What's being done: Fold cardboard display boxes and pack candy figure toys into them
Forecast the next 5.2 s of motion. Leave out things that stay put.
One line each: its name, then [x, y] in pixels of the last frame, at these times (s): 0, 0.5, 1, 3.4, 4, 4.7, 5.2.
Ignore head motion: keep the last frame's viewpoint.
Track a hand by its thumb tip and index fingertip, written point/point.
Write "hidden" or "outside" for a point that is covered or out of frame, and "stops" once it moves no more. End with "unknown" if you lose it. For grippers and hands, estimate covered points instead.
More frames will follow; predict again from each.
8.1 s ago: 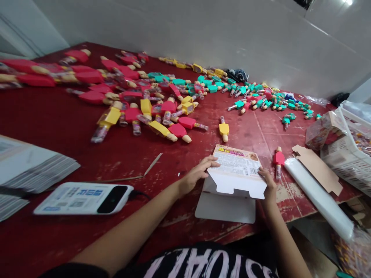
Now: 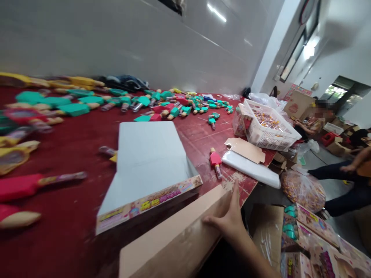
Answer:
white printed cardboard display box: [151, 178] [151, 178] [151, 178] [177, 221] [188, 173] [195, 144] [198, 142]
brown cardboard insert: [177, 236] [180, 235] [168, 186] [167, 258] [171, 227] [172, 203] [178, 206]
red candy figure toy: [6, 215] [6, 215] [6, 215] [6, 215] [6, 215] [6, 215] outside
right hand: [200, 219]/[236, 181] [206, 213]/[213, 190] [198, 180]/[222, 147] [165, 267]/[179, 254] [178, 245]/[177, 216] [181, 214]/[186, 188] [188, 207]/[189, 192]

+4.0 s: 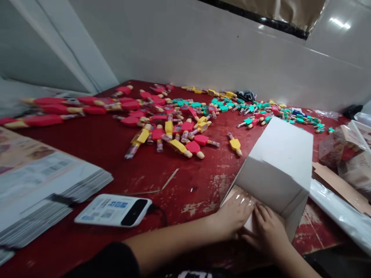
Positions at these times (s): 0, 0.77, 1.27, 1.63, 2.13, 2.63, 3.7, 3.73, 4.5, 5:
white printed cardboard display box: [272, 178] [285, 155] [286, 154] [286, 156] [287, 154] [281, 153] [285, 151] [285, 151] [287, 145] [283, 143]
brown cardboard insert: [243, 210] [248, 191] [249, 198] [248, 198] [248, 199] [253, 200] [249, 200] stops
red candy figure toy: [193, 148] [193, 148] [195, 146] [192, 172] [184, 196] [193, 182] [219, 242] [225, 241] [266, 191] [254, 194]
red candy figure toy: [201, 141] [201, 141] [203, 142] [207, 174] [208, 181] stops
left hand: [242, 232]/[253, 203] [249, 215]/[253, 197] [216, 152]/[210, 142] [212, 197]/[214, 180] [179, 204]/[182, 191] [192, 190]/[192, 175] [233, 210]/[236, 219] [236, 211]/[238, 221] [244, 169]/[247, 169] [242, 168]/[245, 175]
right hand: [246, 230]/[252, 206] [251, 206]/[261, 187] [257, 204]/[260, 192] [257, 204]/[260, 192] [256, 206]/[257, 196] [254, 207]/[257, 198] [215, 265]/[215, 243] [218, 265]/[218, 244] [258, 185]/[267, 184] [253, 191]/[253, 192]

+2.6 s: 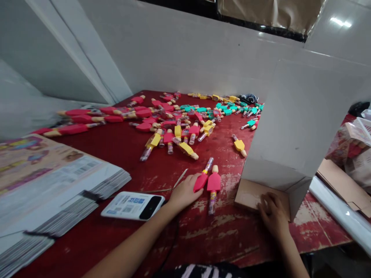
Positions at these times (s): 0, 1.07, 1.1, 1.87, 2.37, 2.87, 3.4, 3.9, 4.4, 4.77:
white printed cardboard display box: [284, 151] [286, 147] [286, 147] [289, 143] [285, 141] [283, 140] [281, 135] stops
red candy figure toy: [201, 181] [229, 232] [234, 231] [270, 186] [257, 186] [255, 185] [250, 173] [256, 171] [251, 165] [248, 168]
left hand: [200, 188]/[200, 174] [239, 202]/[242, 211] [242, 203]/[244, 214] [249, 166]/[252, 167] [246, 165]/[250, 172] [245, 165]/[246, 173] [245, 165]/[249, 169] [247, 154]/[251, 154] [259, 154]/[250, 156] [259, 150]/[248, 157]
right hand: [260, 204]/[262, 195] [224, 247]/[223, 228] [227, 247]/[226, 229] [262, 181]/[271, 180] [257, 186]/[258, 187] [260, 187]/[260, 189] [251, 168]/[253, 171] [250, 169]/[261, 179] [244, 173]/[253, 184] [301, 180]/[303, 177]

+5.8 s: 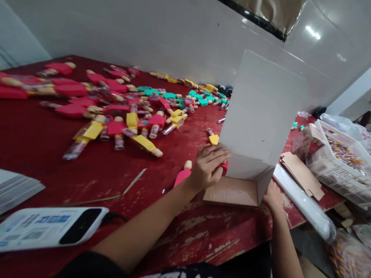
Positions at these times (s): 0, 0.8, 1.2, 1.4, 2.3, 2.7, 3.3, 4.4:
red candy figure toy: [222, 166] [220, 172] [219, 175] [218, 177] [216, 173] [215, 172] [215, 165] [216, 166]
red candy figure toy: [265, 192] [243, 204] [243, 200] [239, 206] [234, 198] [240, 199] [219, 181] [215, 178]
left hand: [219, 160]/[231, 156] [226, 175]/[231, 173] [239, 167]/[242, 168] [223, 170]/[226, 172] [228, 166]/[233, 162] [223, 163]/[224, 153] [224, 151]/[221, 161] [170, 197]/[174, 186]
right hand: [262, 189]/[266, 179] [246, 211]/[246, 200] [246, 202]/[244, 200] [239, 213]/[236, 210] [237, 194]/[234, 192] [247, 193]/[244, 191] [228, 176]/[230, 180] [243, 204]/[241, 188]

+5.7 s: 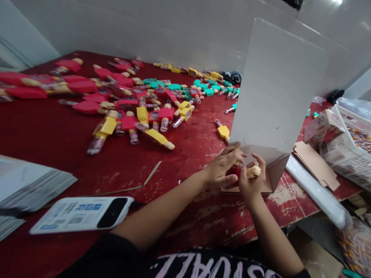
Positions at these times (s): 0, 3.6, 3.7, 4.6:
white printed cardboard display box: [268, 120] [268, 120] [268, 120] [260, 121]
yellow candy figure toy: [108, 126] [293, 261] [276, 244] hidden
right hand: [243, 167]/[250, 157] outside/[274, 236] [306, 270]/[281, 231] unknown

